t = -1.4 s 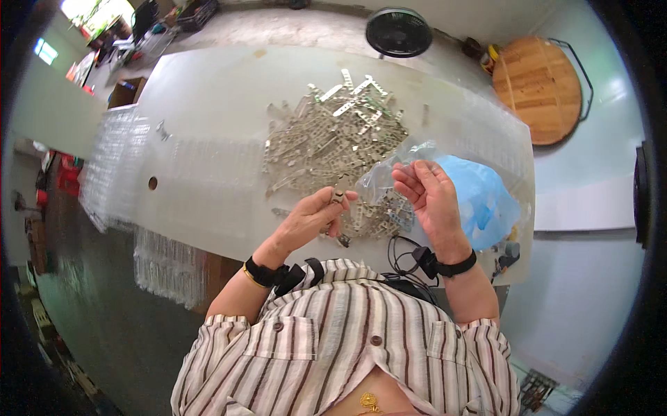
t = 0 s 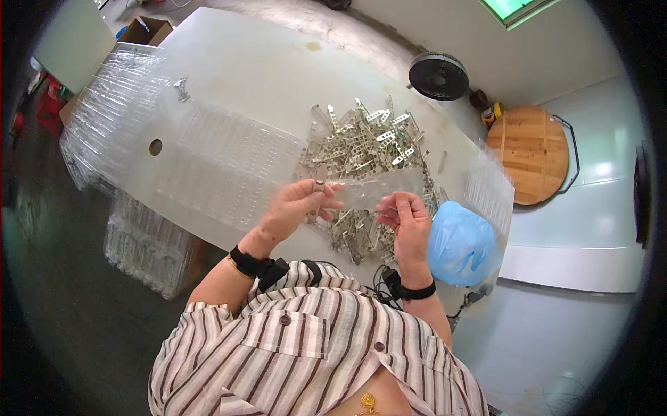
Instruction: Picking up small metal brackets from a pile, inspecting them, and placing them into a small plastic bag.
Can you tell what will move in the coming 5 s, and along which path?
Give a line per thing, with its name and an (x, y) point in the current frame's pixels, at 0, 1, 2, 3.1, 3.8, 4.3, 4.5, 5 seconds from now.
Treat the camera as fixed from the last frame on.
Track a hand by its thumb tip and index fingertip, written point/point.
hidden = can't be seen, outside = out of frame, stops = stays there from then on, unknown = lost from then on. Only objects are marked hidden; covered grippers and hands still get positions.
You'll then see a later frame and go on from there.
small clear plastic bag: (373, 191) (378, 210) (404, 194) (387, 212) (386, 211) (378, 224) (376, 212) (377, 227)
perforated metal bracket: (317, 193) (333, 199) (337, 207) hidden hidden hidden hidden hidden
left hand: (324, 192)/(332, 196) (340, 202)/(347, 203) (340, 208)/(347, 209) (354, 225)/(351, 216) (354, 227)/(349, 223) (362, 229)/(354, 223) (358, 221)/(350, 221) (366, 231)/(358, 226)
right hand: (405, 196)/(395, 196) (419, 196)/(417, 199) (418, 198)/(413, 198) (378, 220)/(376, 226) (359, 225)/(355, 224) (344, 238)/(342, 245) (354, 232)/(351, 234) (360, 235)/(355, 222)

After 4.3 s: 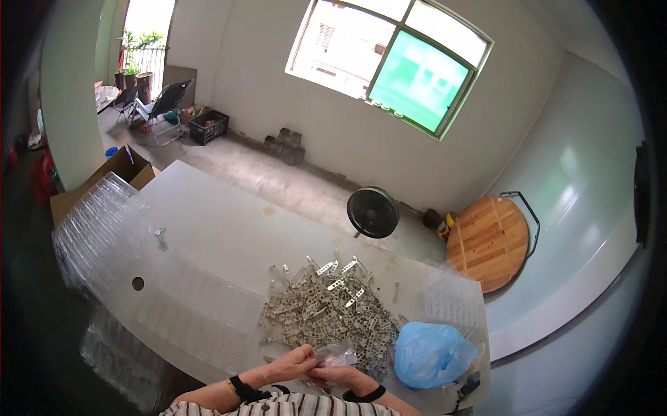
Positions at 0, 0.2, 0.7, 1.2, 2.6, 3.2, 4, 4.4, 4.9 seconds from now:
small clear plastic bag: (335, 356) (331, 346) (334, 358) (340, 359) (350, 352) (360, 339) (361, 356) (362, 357) (356, 357)
perforated metal bracket: hidden hidden hidden hidden hidden (355, 340) (358, 352) stops
left hand: (320, 361)/(314, 357) (316, 355)/(309, 357) (324, 361)/(318, 360) (333, 363)/(330, 367) (341, 358)/(336, 355) (345, 349)/(345, 347) (344, 356)/(346, 351) (351, 365)/(352, 363) (333, 355)/(333, 358)
right hand: (307, 370)/(306, 376) (314, 364)/(313, 367) (319, 366)/(315, 357) (347, 350)/(341, 348) (349, 350)/(349, 349) (361, 343)/(360, 330) (372, 348)/(368, 347) (380, 347)/(376, 346) (380, 347)/(377, 347)

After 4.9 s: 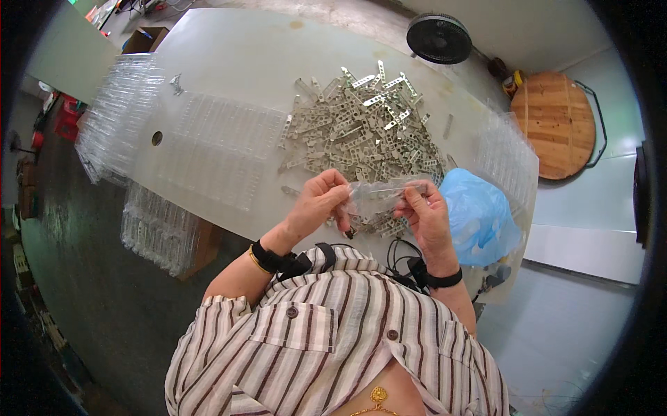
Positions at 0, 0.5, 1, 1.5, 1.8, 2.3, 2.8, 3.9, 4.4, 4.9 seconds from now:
small clear plastic bag: (377, 197) (378, 190) (363, 188) (300, 138) (178, 125) (167, 147) (170, 149) (169, 152) stops
perforated metal bracket: (384, 191) (385, 187) (364, 189) (295, 136) (181, 123) (167, 147) stops
left hand: (348, 188)/(348, 192) (338, 175)/(339, 170) (347, 199)/(348, 195) (285, 159)/(287, 156) (178, 142)/(179, 141) (164, 162)/(164, 162) (165, 164)/(165, 163) (165, 168)/(164, 168) (188, 150)/(186, 147) (292, 197)/(293, 195)
right hand: (412, 189)/(408, 188) (408, 186)/(407, 183) (378, 187)/(378, 182) (341, 176)/(342, 169) (341, 175)/(341, 172) (348, 176)/(347, 174) (340, 175)/(341, 174) (350, 172)/(350, 170) (440, 179)/(437, 178) (423, 193)/(421, 194)

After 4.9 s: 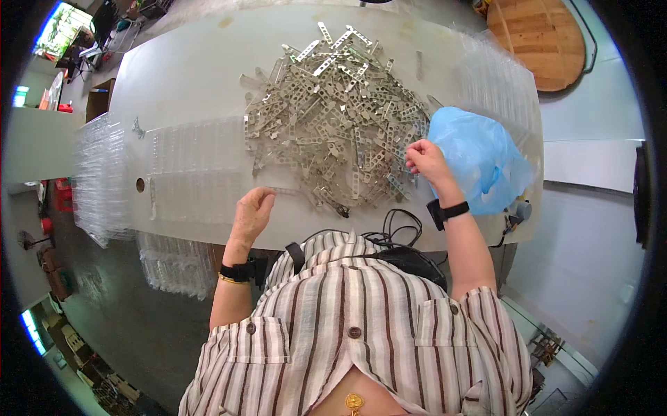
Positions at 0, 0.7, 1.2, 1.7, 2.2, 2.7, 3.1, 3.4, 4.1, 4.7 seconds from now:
perforated metal bracket: hidden hidden hidden (365, 91) (360, 94) (355, 121) (335, 150) (350, 152) (334, 137) (330, 156)
perforated metal bracket: hidden (376, 175) (352, 184) stops
left hand: (271, 198)/(272, 195) (282, 200)/(281, 197) (274, 196)/(274, 193) (274, 198)/(273, 196) (279, 198)/(278, 197) (291, 185)/(292, 182) (315, 144)/(315, 130) (320, 141)/(322, 141) (306, 142)/(311, 145) (304, 155)/(308, 159)
right hand: (409, 148)/(408, 149) (383, 179)/(388, 175) (376, 126)/(377, 131) (364, 92)/(373, 87) (354, 112)/(361, 104) (362, 133)/(367, 131) (355, 153)/(349, 152) (366, 134)/(355, 144) (364, 132)/(364, 130) (354, 147)/(365, 129)

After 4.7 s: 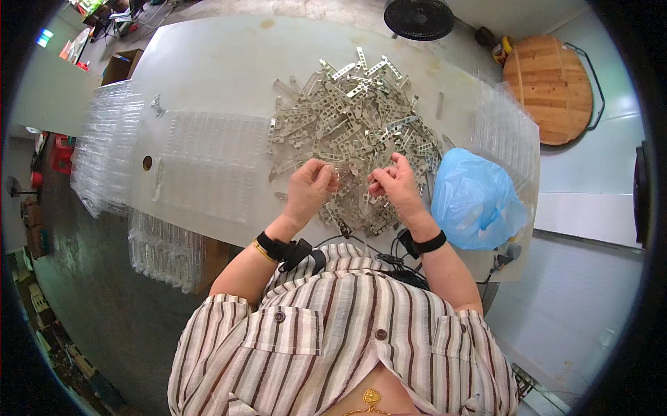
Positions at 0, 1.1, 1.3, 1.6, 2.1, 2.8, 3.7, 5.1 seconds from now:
perforated metal bracket: (353, 174) (341, 192) (344, 198) (349, 200) (358, 205) (358, 209) (333, 200) (311, 187)
left hand: (331, 168)/(333, 173) (300, 179)/(312, 180) (302, 182)/(314, 185) (309, 183)/(320, 187) (318, 187)/(327, 190) (318, 192)/(326, 199) (297, 183)/(307, 193) (309, 193)/(311, 190)
right hand: (377, 170)/(387, 155) (376, 209)/(374, 193) (377, 216)/(374, 200) (379, 223)/(379, 204) (388, 227)/(387, 210) (393, 219)/(394, 218) (364, 219)/(365, 214) (381, 179)/(382, 181)

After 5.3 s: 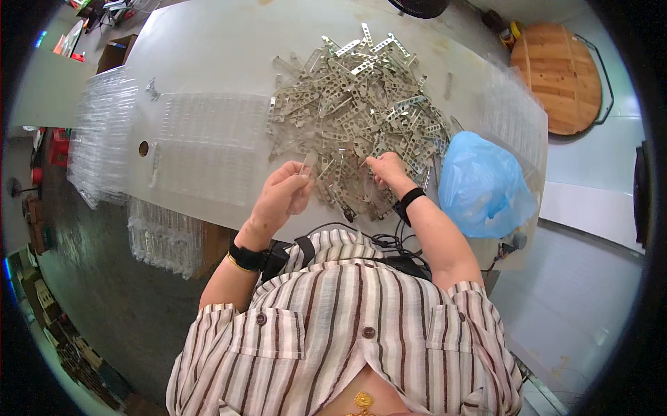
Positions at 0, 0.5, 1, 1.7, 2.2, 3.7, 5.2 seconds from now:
perforated metal bracket: (307, 166) (292, 173) (308, 171) (321, 171) (310, 166) (287, 165) (292, 167)
perforated metal bracket: (367, 184) (367, 169) (377, 157) (353, 187) (358, 186) (330, 187) (334, 190)
left hand: (304, 177)/(307, 174) (291, 178)/(294, 175) (314, 175)/(315, 176) (334, 173)/(339, 173) (318, 171)/(326, 166) (294, 168)/(306, 163) (304, 165)/(307, 180)
right hand: (370, 161)/(375, 173) (372, 161)/(375, 172) (376, 168)/(378, 174) (378, 199)/(374, 187) (379, 204)/(386, 177) (356, 212)/(368, 178) (372, 196)/(367, 215)

